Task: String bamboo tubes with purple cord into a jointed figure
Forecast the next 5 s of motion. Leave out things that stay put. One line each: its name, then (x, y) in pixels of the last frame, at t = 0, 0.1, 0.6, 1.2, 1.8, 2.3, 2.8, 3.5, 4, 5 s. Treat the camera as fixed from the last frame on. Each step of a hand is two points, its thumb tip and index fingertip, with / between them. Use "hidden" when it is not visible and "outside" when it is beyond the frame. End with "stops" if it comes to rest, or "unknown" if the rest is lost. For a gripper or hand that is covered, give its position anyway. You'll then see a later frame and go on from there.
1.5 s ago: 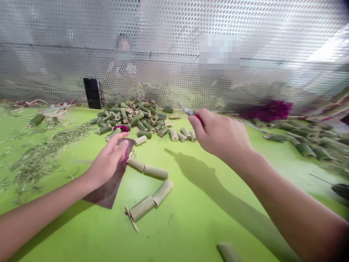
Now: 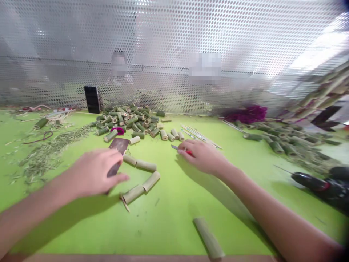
red-handled knife: (187, 152) (197, 154) stops
strung chain of bamboo tubes: (150, 174) (150, 174) (153, 177) (154, 176) (148, 183) stops
left hand: (128, 174)/(118, 171) (137, 194)/(121, 188) (126, 200)/(116, 199) (134, 189)/(131, 181) (133, 207)/(129, 197) (132, 209)/(126, 203) (134, 163)/(139, 156) (140, 166)/(144, 159) (139, 194)/(145, 191) (130, 164)/(137, 167)
right hand: (178, 149)/(178, 153) (166, 157)/(166, 159) (154, 165)/(168, 178) (159, 164)/(168, 173) (162, 159)/(176, 171) (156, 180)/(148, 172) (157, 180)/(148, 172) (160, 172)/(152, 167) (160, 166)/(158, 168) (199, 229)/(216, 222)

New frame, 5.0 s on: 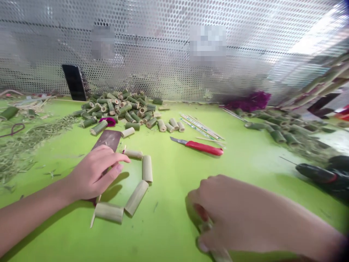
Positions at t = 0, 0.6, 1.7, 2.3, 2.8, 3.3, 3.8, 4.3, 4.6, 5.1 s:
slim pale bamboo tube: (214, 240) (175, 192) (165, 209) (157, 134) stops
pale green bamboo tube: (174, 124) (174, 124) (174, 124) (174, 124) (181, 114) (163, 201) (165, 196) stops
left hand: (121, 164)/(130, 166) (113, 153)/(123, 156) (115, 158)/(122, 161) (119, 160)/(125, 164) (122, 162)/(126, 167) (119, 159)/(124, 164) (118, 161)/(123, 165) (118, 159)/(123, 163) (114, 149)/(122, 155) (122, 156)/(125, 154)
right hand: (203, 235)/(225, 231) (174, 205)/(171, 182) (175, 236)/(157, 198) (173, 132)/(171, 117) (178, 123)/(180, 108) (172, 212)/(155, 185) (175, 182)/(167, 172) (168, 127)/(164, 121) (176, 128)/(172, 123) (162, 137)/(157, 128)

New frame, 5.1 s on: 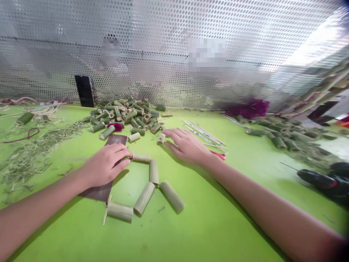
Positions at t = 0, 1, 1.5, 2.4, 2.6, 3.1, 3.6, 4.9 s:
slim pale bamboo tube: (162, 138) (162, 138) (162, 138) (162, 138) (162, 138) (162, 138) (164, 142) (167, 163)
pale bamboo tube: (134, 137) (137, 137) (151, 131) (197, 224) stops
left hand: (130, 160)/(132, 158) (131, 161)/(131, 161) (128, 162)/(130, 161) (127, 159)/(129, 161) (127, 157)/(130, 158) (129, 161)/(133, 161) (128, 165)/(133, 165) (131, 168)/(135, 167)
right hand: (166, 142)/(161, 134) (145, 144)/(140, 142) (156, 137)/(157, 131) (221, 239)/(212, 212) (199, 242)/(186, 201) (184, 157)/(181, 152) (165, 142)/(158, 141) (177, 146)/(173, 145)

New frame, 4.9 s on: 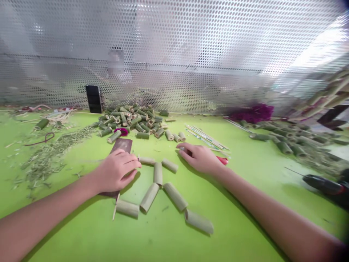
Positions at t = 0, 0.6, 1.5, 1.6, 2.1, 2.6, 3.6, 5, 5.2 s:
short pale bamboo tube: (177, 138) (177, 138) (166, 142) (161, 147) (157, 139) stops
left hand: (136, 170)/(140, 170) (128, 161)/(131, 163) (130, 162)/(133, 165) (130, 163)/(134, 165) (130, 162)/(134, 165) (130, 161)/(134, 164) (125, 151)/(128, 152) (115, 142)/(113, 135) (114, 138)/(112, 138)
right hand: (180, 150)/(177, 149) (178, 154)/(174, 153) (164, 137)/(165, 142) (156, 143)/(158, 145) (175, 141)/(175, 150) (175, 142)/(173, 146) (169, 138)/(171, 138) (184, 155)/(179, 151) (183, 155)/(178, 150)

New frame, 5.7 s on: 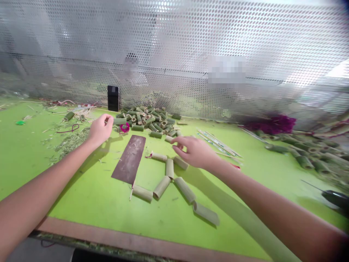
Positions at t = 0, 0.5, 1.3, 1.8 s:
dark green bamboo tube: (119, 121) (118, 117) (111, 114) (122, 128)
purple cord: (124, 128) (125, 135) (124, 133) (174, 79)
left hand: (112, 118)/(113, 121) (111, 111)/(113, 119) (102, 112)/(107, 117) (119, 128)/(116, 126)
right hand: (174, 145)/(170, 145) (136, 121)/(138, 127) (125, 118)/(125, 120) (201, 41)/(192, 48)

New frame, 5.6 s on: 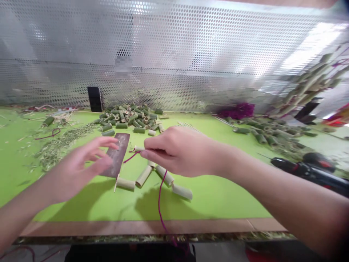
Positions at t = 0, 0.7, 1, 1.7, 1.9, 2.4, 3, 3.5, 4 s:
red-handled knife: (188, 126) (188, 126) (188, 126) (188, 126) (188, 134) (178, 139) (182, 145) stops
purple cord: (160, 193) (175, 186) (188, 174) (184, 179) stops
left hand: (117, 156)/(124, 142) (134, 153)/(133, 163) (113, 133)/(116, 135) (104, 130)/(107, 126) (107, 134)/(110, 135) (111, 137)/(111, 139) (114, 139)/(115, 140) (151, 167)/(146, 170) (148, 166)/(146, 157)
right hand: (142, 152)/(164, 159) (159, 155)/(170, 163) (171, 139)/(176, 149) (188, 136)/(191, 139) (186, 145)/(189, 145) (179, 147)/(181, 148) (192, 131)/(192, 136) (155, 165)/(149, 166) (154, 164)/(152, 169)

